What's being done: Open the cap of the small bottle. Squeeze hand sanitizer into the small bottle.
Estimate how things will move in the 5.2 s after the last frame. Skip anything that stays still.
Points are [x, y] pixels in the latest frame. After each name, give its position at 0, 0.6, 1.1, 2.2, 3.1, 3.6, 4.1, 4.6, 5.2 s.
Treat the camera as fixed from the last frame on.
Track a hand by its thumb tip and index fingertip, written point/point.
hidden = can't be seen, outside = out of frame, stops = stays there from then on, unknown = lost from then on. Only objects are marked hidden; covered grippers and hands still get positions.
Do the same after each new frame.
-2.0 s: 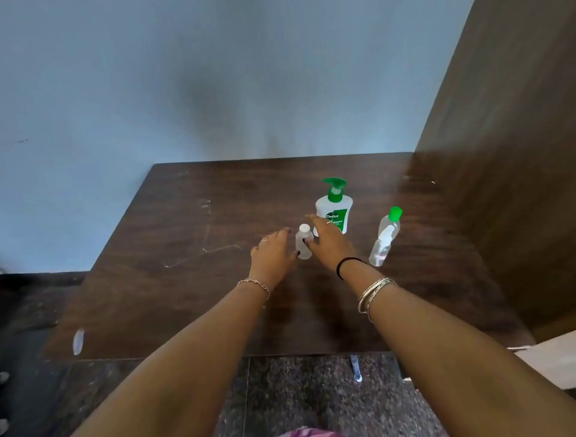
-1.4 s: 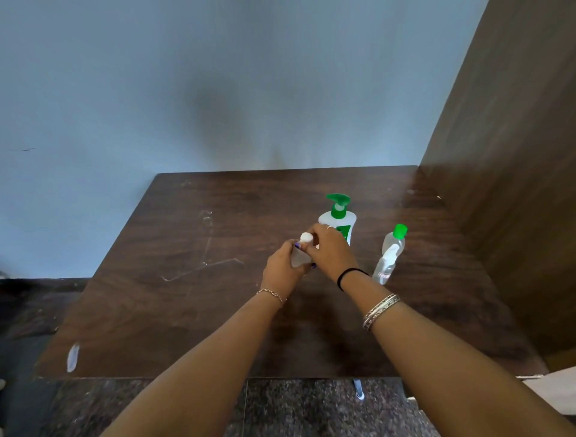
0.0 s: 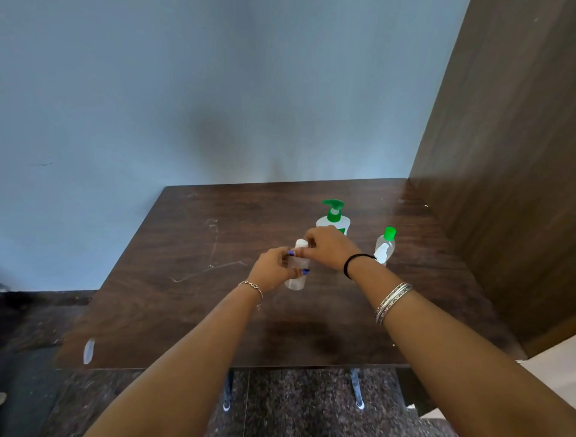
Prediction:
small clear plastic bottle: [297, 271] [294, 273] [294, 271] [339, 266] [331, 269] [300, 245] [303, 223] [310, 212] [311, 210]
small white bottle cap: [301, 244] [297, 245] [299, 243] [407, 238] [416, 299] hidden hidden hidden hidden
left hand: [306, 270]/[298, 259] [302, 272]/[293, 260] [303, 272]/[294, 259] [346, 270]/[339, 252] [335, 275]/[329, 256] [308, 251]/[300, 232] [307, 229]/[304, 212] [318, 222]/[315, 203] [319, 219]/[317, 200]
right hand: [293, 248]/[308, 250] [293, 254]/[283, 238] [289, 246]/[297, 238] [402, 245]/[404, 231] [417, 248]/[420, 236] [331, 200]/[330, 192] [336, 195]/[338, 206] [333, 197]/[337, 203] [332, 193]/[329, 199]

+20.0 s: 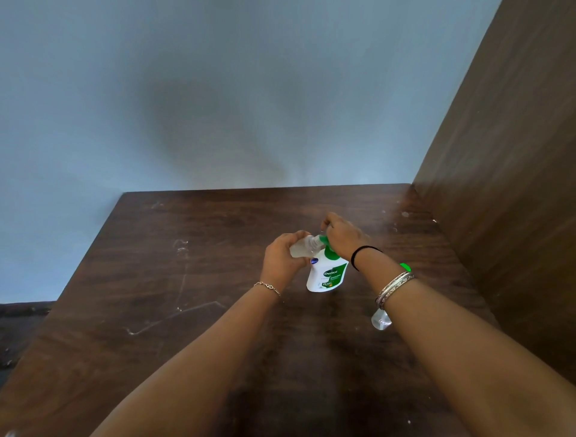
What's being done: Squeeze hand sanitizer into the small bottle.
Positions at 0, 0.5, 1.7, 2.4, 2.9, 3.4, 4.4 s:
right hand: [333, 226]/[323, 230] [332, 225]/[323, 228] [333, 224]/[323, 228] [333, 229]/[326, 236] [324, 229]/[325, 241] [324, 232]/[323, 245] [325, 231]/[327, 243]

